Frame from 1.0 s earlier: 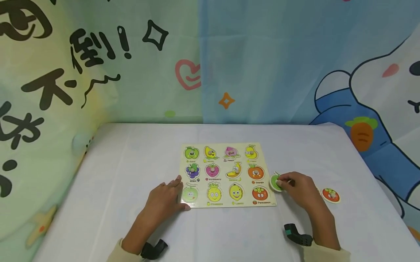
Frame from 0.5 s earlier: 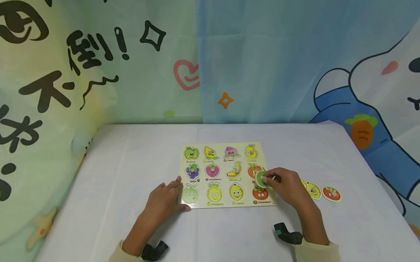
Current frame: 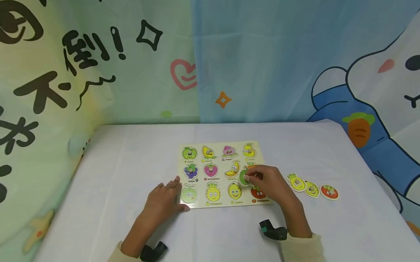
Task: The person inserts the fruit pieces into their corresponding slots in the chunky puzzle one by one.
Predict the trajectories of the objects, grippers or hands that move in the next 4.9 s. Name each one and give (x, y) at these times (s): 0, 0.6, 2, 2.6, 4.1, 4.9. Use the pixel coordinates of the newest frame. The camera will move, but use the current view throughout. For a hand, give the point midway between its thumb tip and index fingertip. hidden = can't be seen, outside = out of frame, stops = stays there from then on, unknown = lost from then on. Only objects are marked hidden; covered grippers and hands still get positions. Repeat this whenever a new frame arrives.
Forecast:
green round fruit puzzle piece: (245, 178) (208, 185) (187, 194) stops
right hand: (252, 176) (217, 183) (197, 189) (197, 189) (246, 162) (302, 168)

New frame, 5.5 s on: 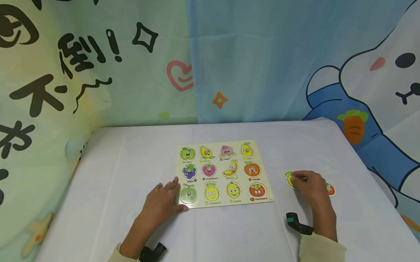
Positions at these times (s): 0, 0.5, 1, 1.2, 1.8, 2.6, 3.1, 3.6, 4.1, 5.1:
yellow pineapple puzzle piece: (293, 180) (292, 179) (276, 172) (267, 171) (238, 174) (211, 190) stops
right hand: (298, 175) (296, 176) (283, 168) (273, 168) (246, 173) (218, 187) (218, 189) (220, 187) (243, 172) (314, 176)

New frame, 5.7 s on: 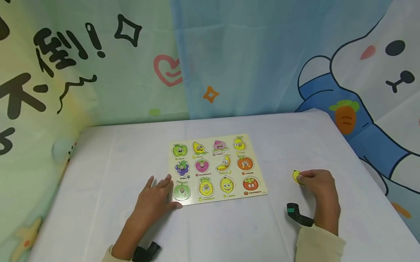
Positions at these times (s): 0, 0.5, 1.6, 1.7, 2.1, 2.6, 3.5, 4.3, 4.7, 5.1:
yellow lemon puzzle piece: (299, 177) (280, 165) (227, 182) stops
red-orange persimmon puzzle piece: (318, 180) (318, 180) (318, 180) (318, 180) (318, 180) (318, 180) (318, 180) (318, 180) (316, 181) (298, 172)
right hand: (305, 175) (287, 162) (236, 180) (236, 181) (234, 183) (234, 182) (307, 160) (328, 172) (324, 179) (306, 170)

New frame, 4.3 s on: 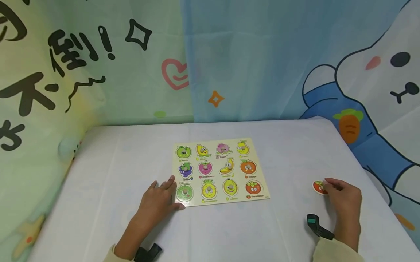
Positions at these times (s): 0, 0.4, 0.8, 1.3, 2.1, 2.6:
red-orange persimmon puzzle piece: (321, 187) (319, 187) (301, 177) (268, 177) (252, 187) hidden
right hand: (330, 179) (326, 186) (309, 176) (276, 176) (261, 185) unknown

